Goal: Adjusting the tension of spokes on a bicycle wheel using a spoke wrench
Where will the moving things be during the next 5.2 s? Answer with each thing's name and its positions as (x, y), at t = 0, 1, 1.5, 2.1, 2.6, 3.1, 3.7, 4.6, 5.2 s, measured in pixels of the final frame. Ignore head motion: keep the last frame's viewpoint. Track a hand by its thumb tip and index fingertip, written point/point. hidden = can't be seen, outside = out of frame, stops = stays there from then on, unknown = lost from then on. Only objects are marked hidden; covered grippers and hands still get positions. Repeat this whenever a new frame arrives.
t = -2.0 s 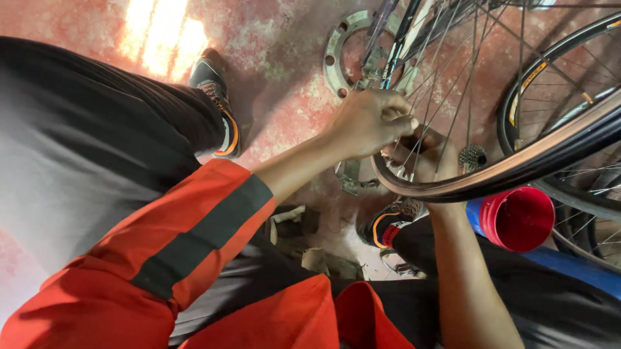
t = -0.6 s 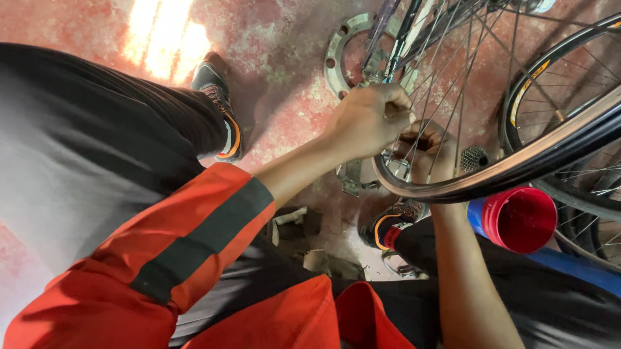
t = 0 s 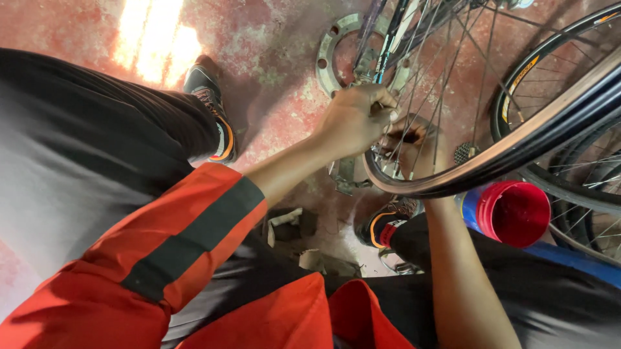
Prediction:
bicycle wheel with bare black and silver rim: (483, 85) (480, 76) (474, 78) (477, 77) (476, 76) (472, 76) stops
round metal spoke wrench: (390, 134) (402, 127) (411, 131) (412, 128) (411, 128) (407, 131) (405, 136) stops
left hand: (390, 118)/(398, 114) (396, 118)/(401, 112) (438, 63)/(425, 84) (413, 84)/(448, 49) (401, 79)/(407, 57) (420, 81)/(432, 72) (416, 87)/(425, 66) (416, 88)/(429, 65) (413, 90)/(418, 89)
right hand: (380, 139)/(389, 130) (417, 114)/(415, 112) (421, 126)/(420, 120) (418, 123)/(419, 117) (415, 124)/(417, 117) (410, 125)/(414, 116) (410, 129)/(411, 122) (410, 131)/(411, 128) (409, 129)/(411, 130)

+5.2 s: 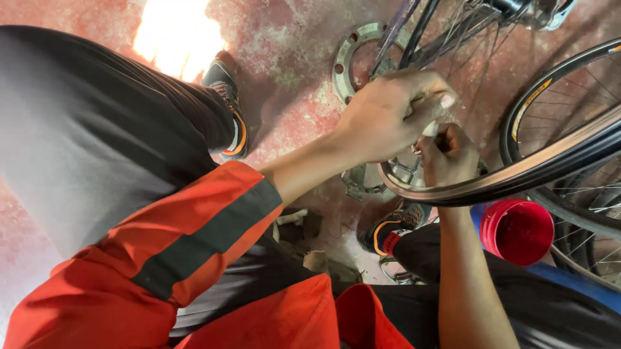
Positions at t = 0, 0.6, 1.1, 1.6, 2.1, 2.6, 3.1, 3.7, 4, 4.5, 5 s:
round metal spoke wrench: (418, 146) (420, 142) (411, 150) (408, 147) (403, 157) (401, 159) (399, 156) (402, 160) (404, 161) (403, 152) (400, 154)
left hand: (441, 102)/(446, 101) (413, 119)/(412, 121) (414, 124)/(415, 123) (413, 130)/(406, 113) (406, 134)/(407, 112) (406, 134)/(406, 115) (402, 133)/(397, 113) (410, 137)/(400, 121) (410, 138)/(395, 118) (405, 133)/(405, 115) (412, 149)/(406, 145)
right hand: (425, 141)/(427, 141) (420, 138)/(426, 138) (412, 144)/(420, 138) (410, 143)/(419, 136) (398, 155)/(405, 144) (399, 157)/(405, 144) (403, 159)/(404, 143) (408, 161)/(408, 145) (400, 155)/(401, 139) (407, 162)/(410, 147) (398, 155)/(414, 148)

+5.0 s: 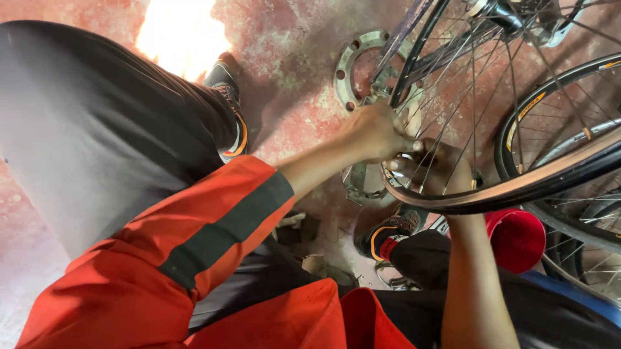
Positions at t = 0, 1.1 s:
left hand: (415, 157)/(409, 152) (397, 143)/(405, 144)

